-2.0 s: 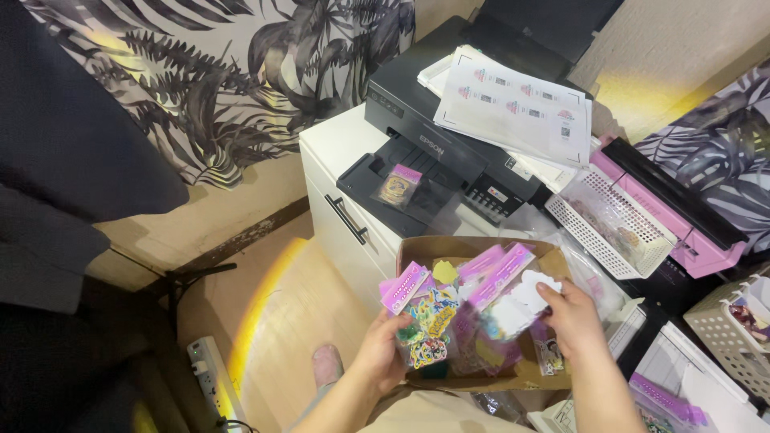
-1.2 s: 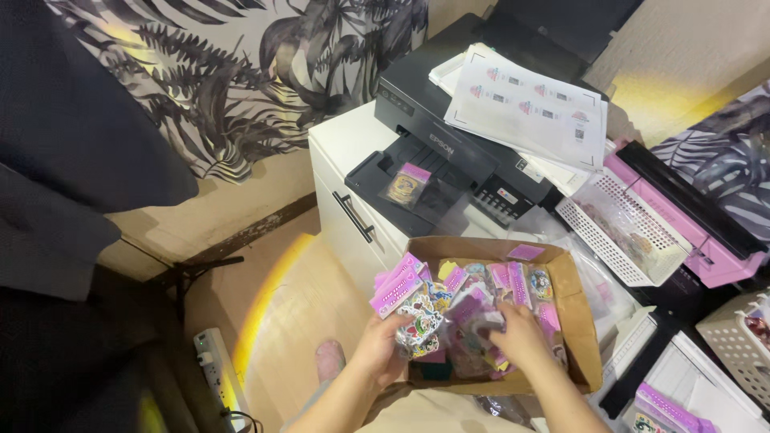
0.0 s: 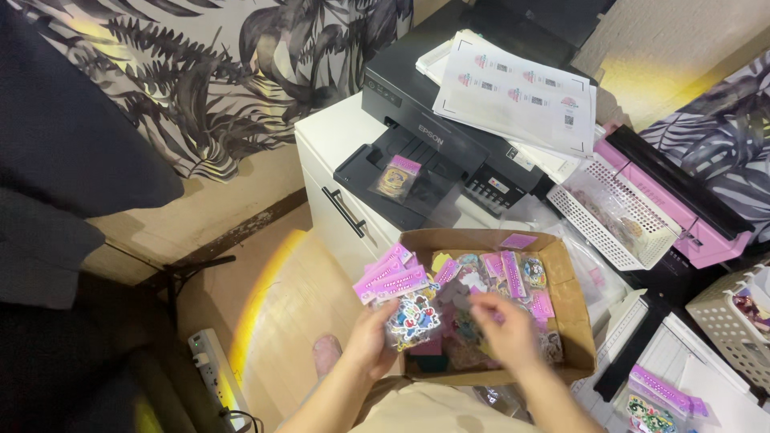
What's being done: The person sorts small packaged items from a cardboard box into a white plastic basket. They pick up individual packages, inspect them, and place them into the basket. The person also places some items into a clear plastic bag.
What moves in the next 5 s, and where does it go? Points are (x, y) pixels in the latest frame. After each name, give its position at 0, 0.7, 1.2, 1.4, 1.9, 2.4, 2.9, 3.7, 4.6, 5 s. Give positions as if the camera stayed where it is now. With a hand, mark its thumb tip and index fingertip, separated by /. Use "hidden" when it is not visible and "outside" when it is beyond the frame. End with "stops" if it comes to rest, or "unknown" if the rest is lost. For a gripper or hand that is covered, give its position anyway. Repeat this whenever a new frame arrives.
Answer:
stack of large sticker packs: (403, 301) (442, 318) outside outside outside outside outside outside outside outside
left hand: (400, 307)/(404, 298) (427, 311)/(434, 297) (535, 424)/(546, 402) outside outside outside outside/(497, 429) outside/(490, 428) (439, 403)/(441, 390) (410, 385)/(411, 373)
right hand: (478, 318)/(472, 307) (537, 333)/(534, 312) (578, 381)/(565, 349) (636, 415)/(585, 382) outside outside outside outside (517, 364)/(511, 340) (495, 342)/(483, 320)

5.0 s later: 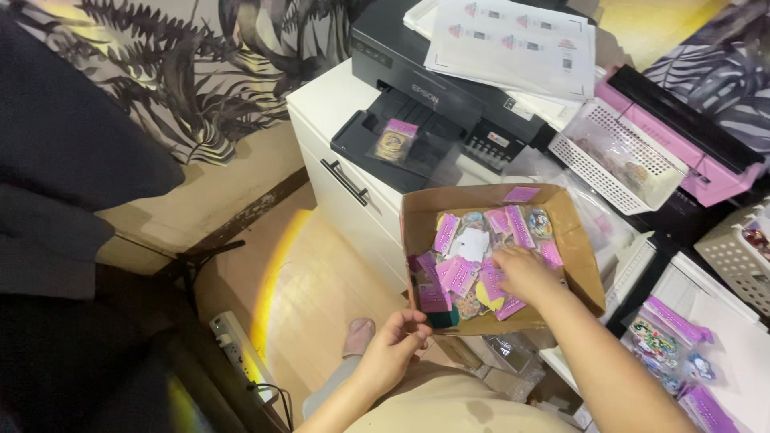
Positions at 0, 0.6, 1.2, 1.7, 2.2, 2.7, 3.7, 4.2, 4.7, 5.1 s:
stack of small sticker packs: hidden (456, 286) (466, 304) (454, 293) (455, 283) (411, 289) (447, 299) (443, 300) (454, 301) (388, 286)
yellow cartoon sticker pack: (555, 267) (555, 267) (555, 267) (555, 267) (555, 267) (558, 291) (486, 287) (520, 298) (689, 366) (646, 319)
left hand: (425, 338)/(425, 328) (424, 322)/(425, 312) (454, 315)/(454, 306) (460, 289)/(451, 261) (430, 254)/(465, 260) (388, 267)/(422, 263) (464, 299)/(464, 279) (445, 291)/(459, 296) (448, 303)/(465, 295) (386, 289)/(391, 273)
right hand: (505, 292)/(492, 273) (471, 307)/(468, 293) (483, 308)/(483, 304) (467, 319)/(451, 300) (468, 289)/(477, 261) (547, 295)/(561, 280) (488, 290)/(496, 267) (540, 290)/(540, 289) (723, 382)/(738, 367) (649, 323)/(681, 309)

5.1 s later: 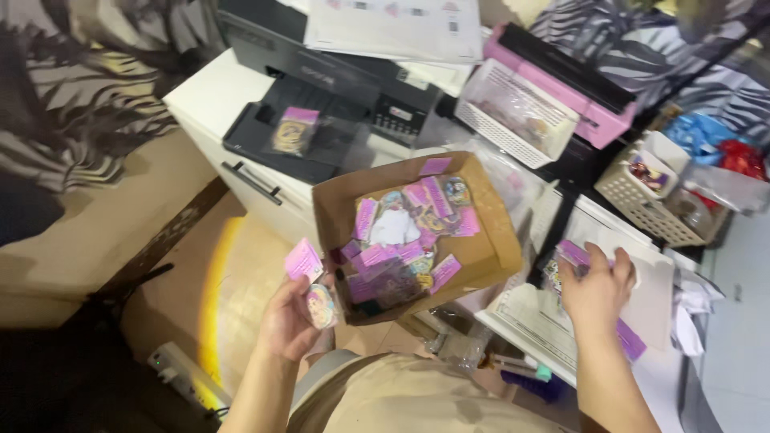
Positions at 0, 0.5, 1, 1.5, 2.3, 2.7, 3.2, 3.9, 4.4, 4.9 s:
stack of small sticker packs: (312, 283) (265, 307) (275, 292) (302, 287) (344, 292) (430, 304) (437, 297) (399, 293) (362, 296) (307, 314)
yellow cartoon sticker pack: (564, 265) (548, 255) stops
bunch of colorful sticker packs: hidden hidden hidden hidden (469, 241) (464, 276) (471, 296) (602, 295) (598, 301) (598, 301)
left hand: (308, 286)/(314, 268) (250, 308)/(271, 295) (257, 292)/(281, 279) (282, 285)/(310, 275) (334, 297)/(308, 259) (441, 288)/(451, 291) (454, 289)/(455, 287) (398, 298)/(400, 282) (361, 303)/(365, 293) (284, 311)/(320, 287)
right hand: (565, 268)/(590, 250) (428, 221)/(440, 210) (456, 214)/(459, 198) (449, 221)/(448, 210) (481, 235)/(479, 225) (484, 268)/(477, 262) (494, 300)/(506, 291) (619, 307)/(654, 297) (548, 267)/(568, 243) (413, 236)/(438, 214)

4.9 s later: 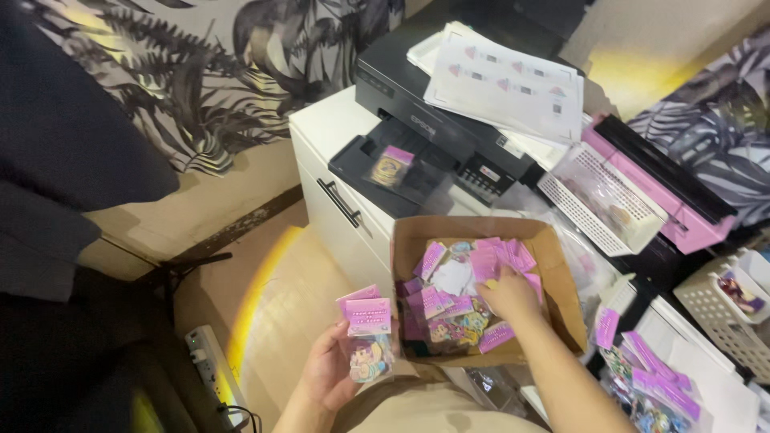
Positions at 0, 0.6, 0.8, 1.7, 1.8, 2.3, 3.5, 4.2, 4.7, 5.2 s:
stack of small sticker packs: (368, 337) (414, 316) (421, 315) (408, 317) (430, 316) (394, 336) (408, 328) (420, 320) (424, 337) (434, 337)
left hand: (350, 329)/(384, 315) (407, 300)/(434, 303) (429, 317)/(441, 311) (406, 303)/(437, 306) (434, 319)/(447, 306) (392, 342)/(420, 326) (396, 325)/(435, 324) (405, 290)/(441, 304) (430, 343)/(460, 339) (438, 328)/(437, 325)
right hand: (476, 289)/(502, 274) (486, 308)/(484, 295) (442, 333)/(441, 310) (496, 304)/(493, 282) (460, 326)/(462, 300) (483, 276)/(517, 265) (515, 288)/(540, 274) (503, 328)/(492, 319) (496, 311)/(503, 282) (517, 291)/(509, 284)

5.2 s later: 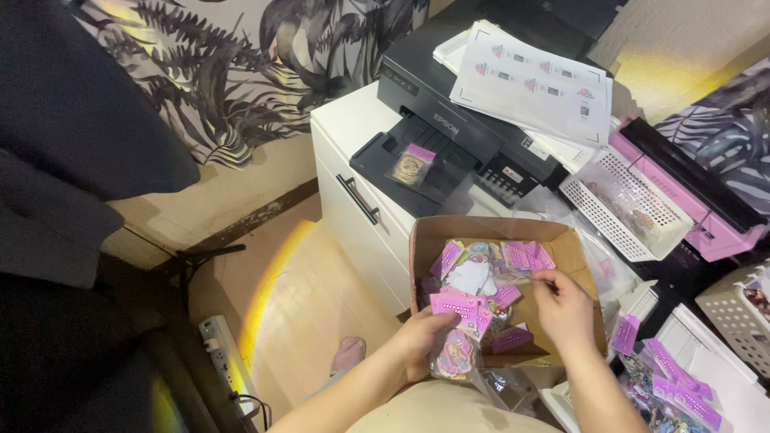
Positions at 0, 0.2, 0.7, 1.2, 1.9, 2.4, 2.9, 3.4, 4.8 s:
stack of small sticker packs: (456, 333) (461, 330) (445, 338) (446, 315) (466, 306) (444, 303) (449, 313) (445, 314) (467, 298)
left hand: (460, 325)/(459, 322) (441, 295)/(477, 313) (437, 345)/(453, 323) (442, 331)/(448, 304) (477, 311)/(475, 292) (447, 306)/(441, 288) (450, 326)/(458, 301) (446, 324)/(448, 298) (480, 301)/(429, 258)
right hand: (541, 290)/(532, 283) (485, 345)/(473, 347) (527, 261)/(552, 271) (522, 265)/(525, 258) (520, 286)/(519, 273) (505, 305)/(510, 285) (517, 271)/(511, 263) (512, 273)/(517, 264) (519, 308)/(508, 300)

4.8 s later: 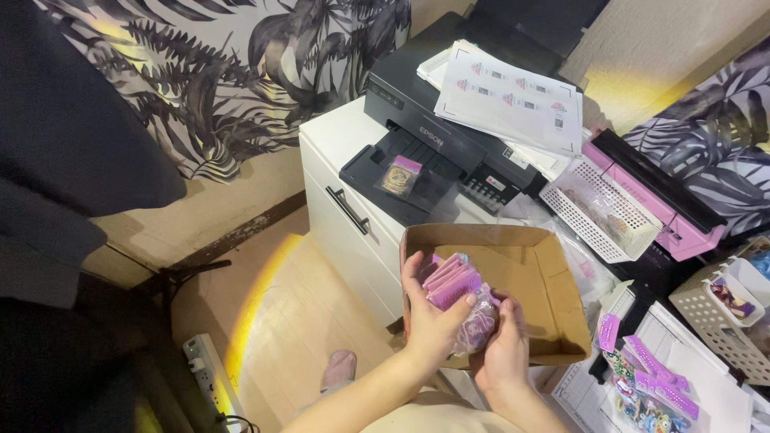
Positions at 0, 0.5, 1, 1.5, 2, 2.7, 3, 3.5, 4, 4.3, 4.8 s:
stack of small sticker packs: (460, 301) (435, 307) (432, 325) (423, 325) (509, 302) (533, 298) (481, 286) (469, 272) (477, 266) (481, 263) (469, 266)
clear plastic bag with sticker packs: (420, 186) (420, 186) (420, 186) (420, 186) (420, 186) (431, 178) (428, 187) (422, 190) (427, 204) (430, 214) (425, 214)
left hand: (473, 302)/(422, 263) (430, 281)/(428, 273) (425, 278)/(459, 295) (439, 301)/(446, 306) (525, 251)/(512, 262) (480, 219)/(465, 219) (454, 229)/(447, 228) (447, 235)/(437, 234) (455, 295)/(463, 259) (453, 315)/(474, 271) (460, 296)/(458, 293)
right hand: (508, 309)/(498, 302) (473, 315)/(460, 308) (446, 284)/(436, 276) (468, 276)/(452, 279) (504, 317)/(517, 297) (540, 305)/(536, 293) (486, 293)/(478, 278) (466, 279)/(467, 265) (478, 277)/(476, 263) (479, 271)/(481, 270) (472, 270)/(469, 273)

